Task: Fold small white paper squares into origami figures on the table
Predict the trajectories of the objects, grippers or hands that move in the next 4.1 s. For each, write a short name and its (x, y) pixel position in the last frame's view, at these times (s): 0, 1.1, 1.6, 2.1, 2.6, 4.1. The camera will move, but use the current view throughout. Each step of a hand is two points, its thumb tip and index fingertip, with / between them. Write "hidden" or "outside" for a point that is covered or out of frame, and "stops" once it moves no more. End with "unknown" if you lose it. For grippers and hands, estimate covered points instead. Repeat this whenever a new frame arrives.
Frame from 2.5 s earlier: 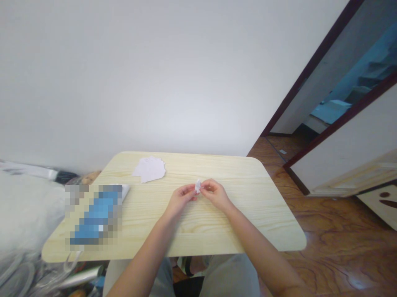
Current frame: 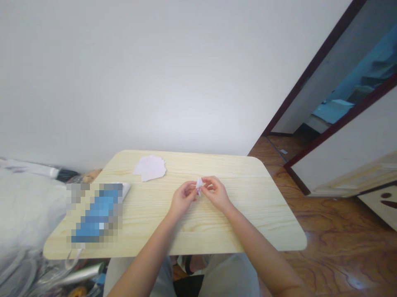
small white origami figure: (200, 185) (198, 188) (199, 188) (198, 187) (202, 192) (202, 192)
left hand: (200, 190)/(197, 184) (197, 188)/(195, 186) (199, 192)/(198, 188) (197, 189)/(199, 184) (202, 192)/(203, 191) (202, 194)/(200, 188)
right hand: (202, 187)/(201, 181) (203, 189)/(198, 187) (204, 190)/(200, 190) (205, 193)/(197, 191) (204, 187)/(204, 189) (206, 196)/(203, 198)

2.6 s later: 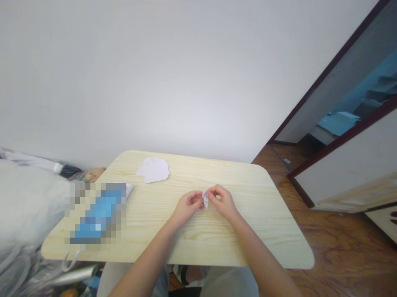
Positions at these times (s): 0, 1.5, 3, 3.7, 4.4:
right hand: (208, 193)/(207, 195) (209, 202)/(207, 204) (202, 199)/(201, 200) (206, 198)/(204, 198) (206, 198)/(206, 200)

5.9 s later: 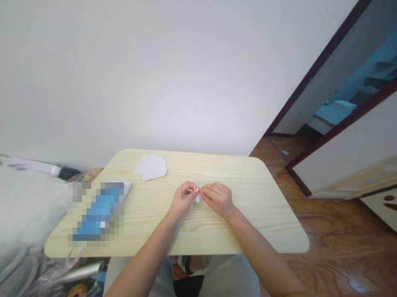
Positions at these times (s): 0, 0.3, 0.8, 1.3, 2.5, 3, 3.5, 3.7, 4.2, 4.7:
small white origami figure: (198, 196) (199, 192) (203, 187) (201, 185) stops
left hand: (199, 190)/(199, 192) (197, 188)/(199, 188) (201, 190)/(200, 186) (197, 186)/(196, 192) (195, 181)/(193, 186) (195, 182)/(187, 186) (195, 182)/(187, 186) (194, 181)/(186, 185) (195, 183)/(187, 185) (193, 182)/(188, 181)
right hand: (203, 193)/(199, 194) (208, 182)/(205, 190) (207, 182)/(207, 190) (207, 182)/(208, 190) (209, 181)/(208, 185) (206, 182)/(207, 188) (206, 183)/(206, 188) (206, 183)/(206, 188) (207, 182)/(208, 187) (209, 181)/(207, 185)

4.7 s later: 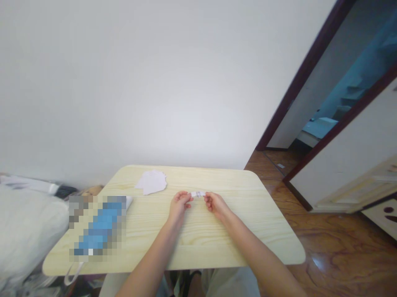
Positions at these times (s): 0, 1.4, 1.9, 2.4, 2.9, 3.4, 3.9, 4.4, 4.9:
small white origami figure: (198, 195) (199, 196) (239, 179) (239, 178) (240, 178) (240, 177) (240, 177) (239, 178) (234, 177)
left hand: (191, 195)/(187, 194) (197, 196)/(194, 194) (206, 194)/(203, 191) (205, 189)/(205, 188) (205, 190)/(205, 189) (199, 191)/(199, 189) (158, 196)/(159, 185) (170, 193)/(170, 184) (171, 194)/(172, 185)
right hand: (206, 193)/(205, 197) (207, 195)/(206, 195) (241, 180)/(240, 181) (239, 178)/(239, 179) (239, 178)/(242, 179) (224, 190)/(225, 188) (211, 187)/(211, 185) (239, 178)/(240, 177) (236, 177)/(236, 177)

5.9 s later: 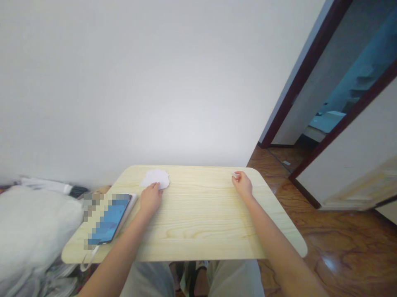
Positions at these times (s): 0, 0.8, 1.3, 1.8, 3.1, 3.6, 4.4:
white paper square: (159, 180) (176, 178) (197, 193) (200, 200) (201, 195) (202, 197) (200, 203)
left hand: (160, 191)/(159, 185) (169, 181)/(169, 182) (188, 191)/(187, 189) (189, 196)/(190, 197) (197, 195)/(198, 193) (200, 197)/(200, 196) (201, 197)/(202, 196)
right hand: (233, 177)/(235, 173) (204, 188)/(202, 184) (207, 189)/(206, 187) (211, 194)/(207, 193) (204, 190)/(205, 185) (204, 186)/(202, 185) (202, 188)/(201, 188)

